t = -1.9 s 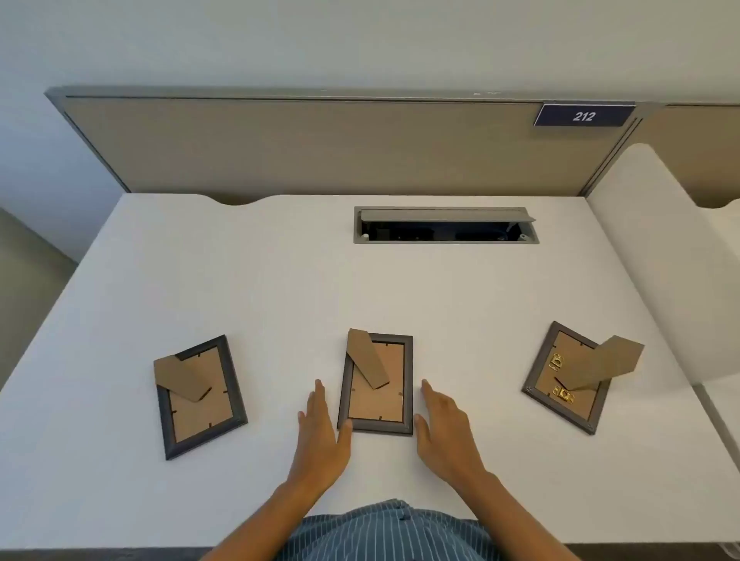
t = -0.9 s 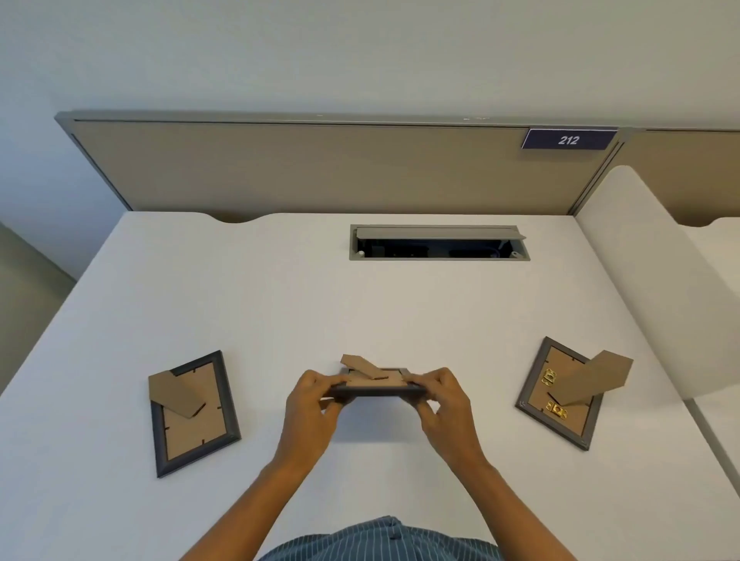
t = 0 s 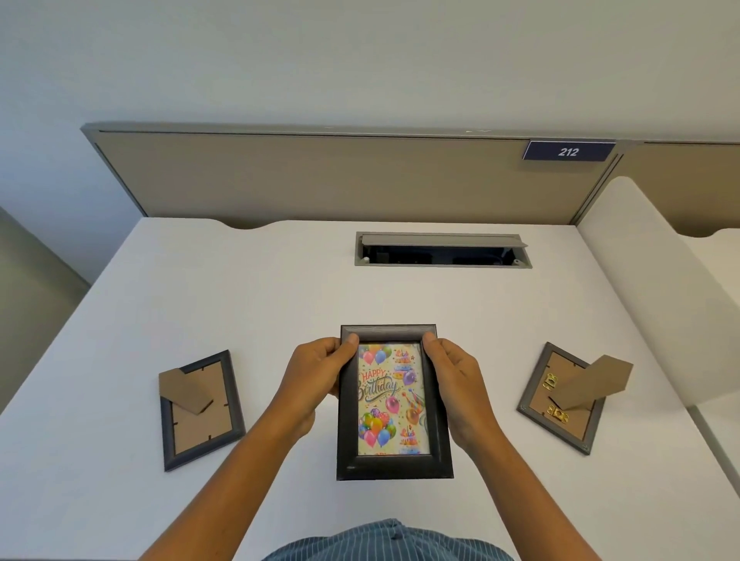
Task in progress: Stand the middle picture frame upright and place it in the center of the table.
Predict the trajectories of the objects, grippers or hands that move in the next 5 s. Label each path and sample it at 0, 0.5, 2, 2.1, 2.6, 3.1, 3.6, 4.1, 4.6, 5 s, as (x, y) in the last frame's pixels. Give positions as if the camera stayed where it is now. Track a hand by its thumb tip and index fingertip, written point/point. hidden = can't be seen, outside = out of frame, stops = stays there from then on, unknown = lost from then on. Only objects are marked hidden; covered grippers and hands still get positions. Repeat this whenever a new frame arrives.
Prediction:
black picture frame with birthday print: (392, 400) (390, 397) (396, 385) (397, 384) (408, 360) (421, 363) stops
left hand: (350, 335)/(358, 352) (364, 346)/(364, 342) (348, 367)/(361, 353) (348, 364)/(362, 352) (376, 340)/(383, 317) (404, 330)/(403, 311) (406, 327)/(403, 307) (398, 327)/(398, 311) (384, 346)/(380, 329) (343, 362)/(319, 325)
right hand: (430, 338)/(415, 359) (434, 344)/(418, 352) (401, 415)/(402, 344) (410, 416)/(404, 345) (442, 358)/(413, 343) (467, 341)/(436, 338) (469, 344)/(439, 342) (468, 337)/(439, 340) (447, 365)/(469, 360) (418, 375)/(469, 329)

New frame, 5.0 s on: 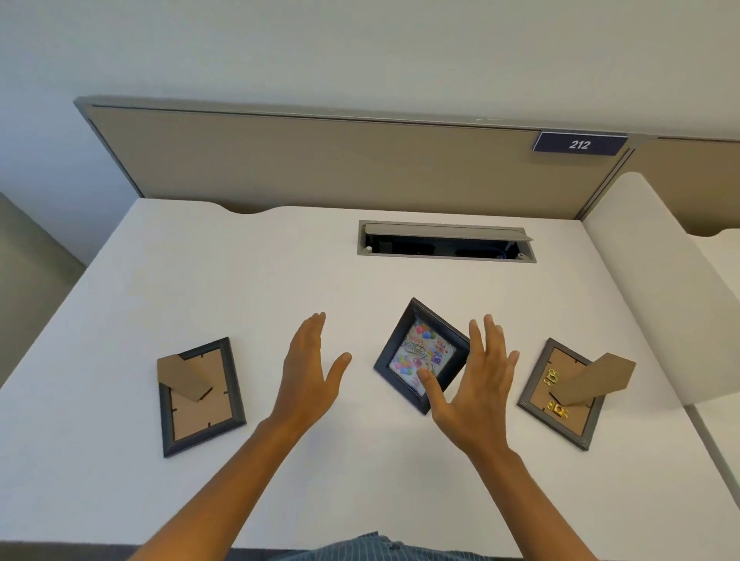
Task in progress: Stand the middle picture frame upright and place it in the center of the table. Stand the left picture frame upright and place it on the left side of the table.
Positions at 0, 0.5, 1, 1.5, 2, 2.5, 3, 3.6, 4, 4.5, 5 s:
brown picture frame with donut print: (201, 396) (201, 396) (201, 396) (205, 393) (192, 376) (203, 387) (266, 403) (268, 375) (269, 366) (269, 346) (283, 344)
left hand: (347, 353)/(323, 316) (191, 393)/(158, 365) (178, 440)/(151, 425) (183, 455)/(160, 420) (150, 406)/(140, 392) (126, 348)/(138, 354) (201, 348)/(215, 357) (207, 337)/(227, 332) (211, 336)/(231, 327) (227, 318)/(248, 306) (257, 301)/(270, 297)
right hand: (423, 369)/(476, 324) (273, 370)/(293, 324) (207, 422)/(240, 389) (227, 441)/(226, 394) (221, 379)/(210, 368) (219, 329)/(221, 332) (279, 330)/(288, 355) (293, 335)/(271, 357) (304, 337)/(272, 347) (304, 336)/(278, 337) (322, 329)/(299, 328)

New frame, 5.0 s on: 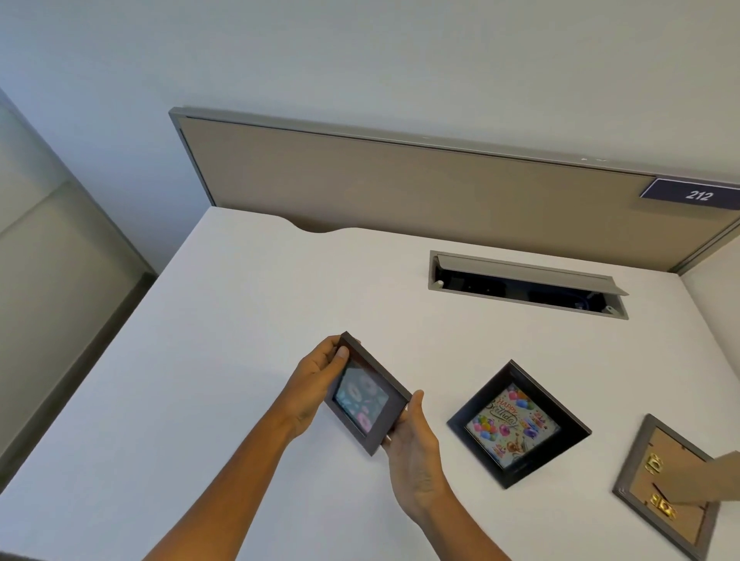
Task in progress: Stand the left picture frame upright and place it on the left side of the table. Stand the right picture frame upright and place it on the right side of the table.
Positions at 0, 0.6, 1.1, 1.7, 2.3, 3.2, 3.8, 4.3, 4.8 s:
black picture frame with flower pot print: (669, 486) (669, 486) (669, 486) (669, 486) (669, 486) (674, 485) (681, 477) outside (716, 555)
left hand: (345, 348)/(357, 344) (358, 350)/(368, 343) (355, 353)/(356, 338) (384, 422)/(349, 373) (580, 505)/(559, 432) (664, 534)/(638, 481) (653, 480)/(658, 460) outside (730, 441)/(726, 442)
right hand: (415, 390)/(383, 381) (420, 395)/(391, 389) (422, 396)/(396, 387) (426, 466)/(444, 415) (565, 480)/(587, 435) (664, 533)/(686, 517) (719, 530)/(730, 508) outside outside

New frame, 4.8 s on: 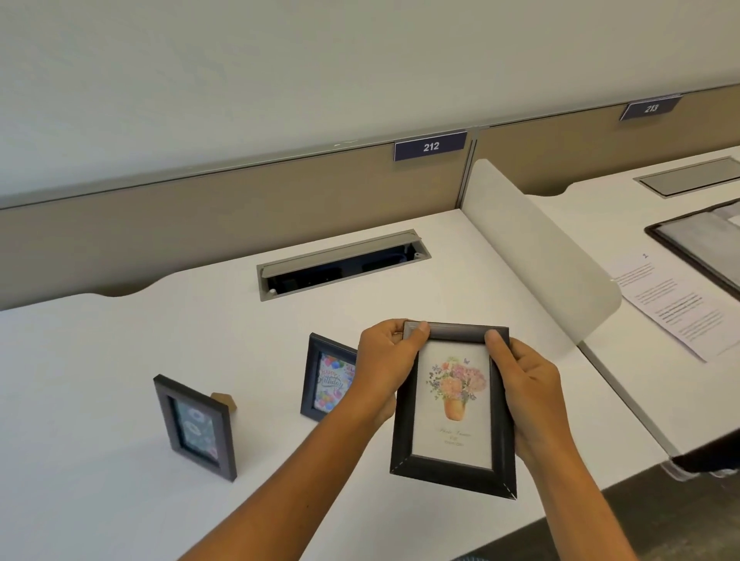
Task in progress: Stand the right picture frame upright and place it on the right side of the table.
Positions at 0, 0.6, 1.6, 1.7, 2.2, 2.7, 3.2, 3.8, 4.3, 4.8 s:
black picture frame with flower pot print: (454, 406) (453, 405) (498, 370) (503, 365) (495, 361) (494, 354) (500, 350) (484, 337) (475, 341) (476, 340)
left hand: (425, 321)/(425, 323) (427, 322)/(430, 322) (474, 348)/(476, 334) (475, 352)/(478, 338) (472, 357)/(475, 342) (473, 351)/(475, 338) (472, 342)/(477, 327) (467, 301)/(462, 283) (466, 298)/(459, 284) (470, 298)/(449, 280)
right hand: (491, 334)/(476, 348) (507, 346)/(464, 374) (512, 374)/(520, 373) (516, 374)/(515, 359) (510, 377)/(501, 338) (512, 366)/(502, 337) (505, 358)/(507, 320) (543, 305)/(500, 313) (525, 314)/(498, 322) (533, 308)/(505, 321)

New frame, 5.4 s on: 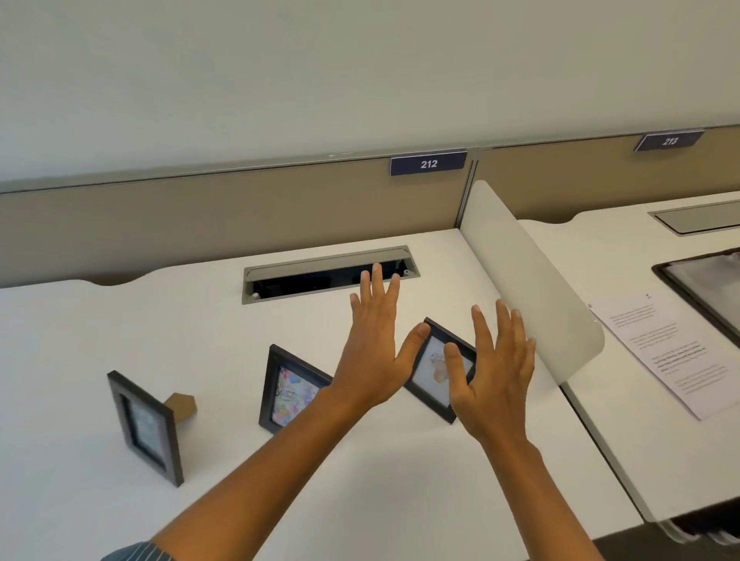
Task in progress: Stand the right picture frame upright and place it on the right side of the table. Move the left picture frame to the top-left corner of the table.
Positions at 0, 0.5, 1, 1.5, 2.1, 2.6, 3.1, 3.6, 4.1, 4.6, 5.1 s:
brown picture frame with donut print: (146, 428) (146, 428) (146, 428) (146, 428) (143, 428) (125, 418) (49, 374) outside outside stops
left hand: (421, 321)/(392, 273) (229, 332)/(206, 284) (87, 376)/(73, 344) (79, 391)/(96, 387) (105, 403)/(127, 405) (76, 409)/(93, 403) outside/(11, 379) outside outside outside outside
right hand: (447, 344)/(478, 306) (303, 347)/(333, 297) (162, 388)/(194, 342) (162, 392)/(180, 394) (160, 397)/(150, 416) (142, 372)/(137, 392) (51, 306)/(47, 345) outside outside outside/(12, 283) (47, 334)/(64, 304)

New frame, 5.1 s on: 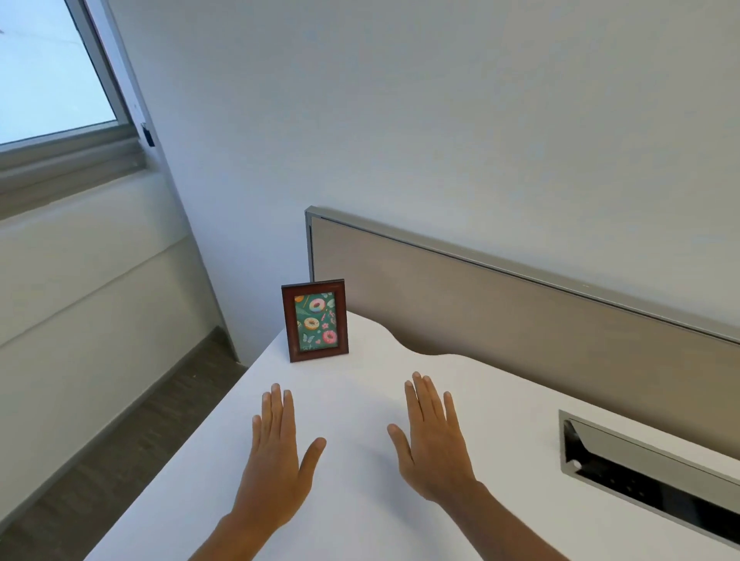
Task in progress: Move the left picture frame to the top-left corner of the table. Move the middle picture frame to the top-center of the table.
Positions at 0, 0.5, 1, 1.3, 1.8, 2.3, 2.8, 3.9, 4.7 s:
black picture frame with birthday print: outside outside outside outside outside outside outside (574, 441) (544, 404)
left hand: (323, 435)/(288, 389) outside/(402, 501) outside outside outside outside outside (556, 395)/(544, 396) (531, 365)/(525, 370)
right hand: (395, 422)/(409, 386) outside/(533, 534) outside outside outside outside outside (647, 406)/(611, 418) (599, 371)/(564, 385)

